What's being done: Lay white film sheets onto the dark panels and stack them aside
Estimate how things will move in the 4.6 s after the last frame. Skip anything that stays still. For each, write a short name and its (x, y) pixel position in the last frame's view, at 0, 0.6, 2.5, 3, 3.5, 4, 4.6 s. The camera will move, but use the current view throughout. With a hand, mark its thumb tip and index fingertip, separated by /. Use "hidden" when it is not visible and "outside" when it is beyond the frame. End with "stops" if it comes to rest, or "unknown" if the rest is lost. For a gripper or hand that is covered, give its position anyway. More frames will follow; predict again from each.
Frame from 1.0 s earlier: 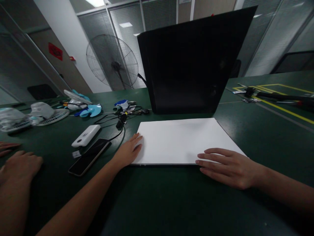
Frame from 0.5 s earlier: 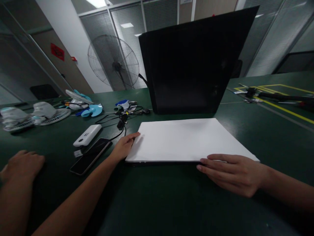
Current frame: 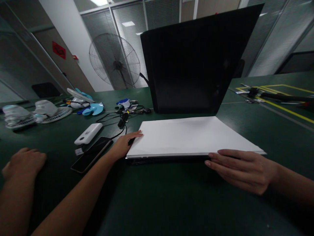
dark flat display panel: (184, 158) (188, 151) outside outside (278, 170) (194, 141) (194, 141)
opaque white film sheet: (186, 136) (190, 134) outside outside outside stops
left hand: (137, 143)/(143, 135) (142, 143)/(145, 133) (300, 95)/(300, 97) (259, 126)/(286, 130) (199, 187)/(210, 166) (163, 160)/(166, 141) (156, 156)/(157, 139)
right hand: (226, 176)/(213, 171) (222, 154)/(218, 152) unknown

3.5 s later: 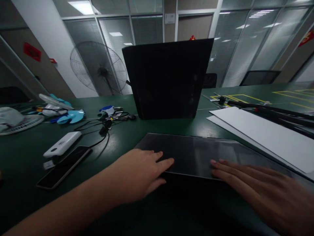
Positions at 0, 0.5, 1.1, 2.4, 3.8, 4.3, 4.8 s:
dark flat display panel: (206, 156) (162, 142) (162, 142) hidden hidden hidden hidden
translucent white film sheet: hidden hidden hidden hidden (221, 134) (172, 146) (165, 143)
left hand: (162, 180)/(173, 162) (139, 163)/(144, 145) (134, 160)/(136, 144) (130, 147)/(128, 141) (128, 146)/(128, 140) (133, 151)/(126, 138) (124, 146)/(128, 140)
right hand: (245, 196)/(220, 178) (215, 122)/(216, 115) unknown

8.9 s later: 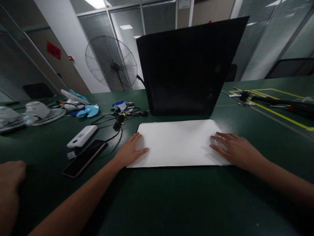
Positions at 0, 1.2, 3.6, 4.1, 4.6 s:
opaque white film sheet: (181, 142) (181, 142) hidden hidden (274, 129)
left hand: (148, 148)/(141, 135) (145, 147)/(143, 136) (143, 146)/(146, 139) (144, 145)/(147, 138) (140, 137)/(143, 134)
right hand: (214, 147)/(212, 138) (220, 171)/(204, 169) unknown

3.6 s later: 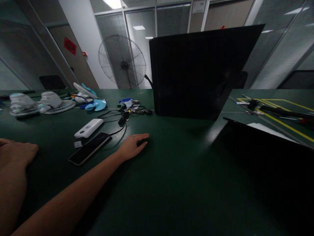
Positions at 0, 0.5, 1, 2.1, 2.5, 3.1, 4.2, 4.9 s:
dark flat display panel: hidden hidden (210, 166) (173, 148) (173, 148) (173, 148) hidden hidden
translucent white film sheet: hidden hidden hidden (252, 148) (197, 157) (178, 148) (217, 170) hidden
left hand: (146, 143)/(150, 136) (147, 142)/(151, 135) (144, 133)/(147, 131) (142, 139)/(144, 133) (145, 146)/(147, 134) (140, 140)/(141, 136) (148, 142)/(147, 132) (148, 142)/(150, 136)

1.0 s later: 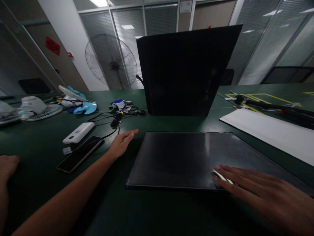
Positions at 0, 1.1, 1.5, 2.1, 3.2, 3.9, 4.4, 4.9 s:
dark flat display panel: (196, 159) (162, 146) (162, 146) (162, 146) hidden hidden hidden hidden
translucent white film sheet: hidden (238, 140) (188, 153) (170, 145) (206, 163) hidden hidden hidden
left hand: (136, 134)/(139, 132) (134, 140)/(137, 134) (137, 146)/(140, 135) (132, 140)/(133, 137) (140, 142)/(139, 132) (141, 142)/(143, 136) (138, 141)/(139, 132) (138, 141)/(137, 130)
right hand: (239, 206)/(217, 185) (214, 141)/(215, 142) (158, 185)/(153, 165) (240, 127)/(242, 127) (149, 187)/(149, 154) (247, 130)/(252, 130) unknown

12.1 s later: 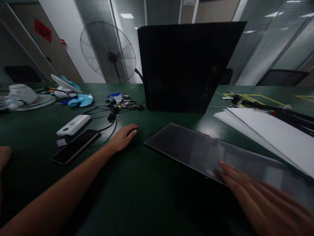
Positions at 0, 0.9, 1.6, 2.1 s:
left hand: (137, 130)/(138, 127) (138, 137)/(140, 133) (137, 136)/(140, 130) (136, 136)/(140, 130)

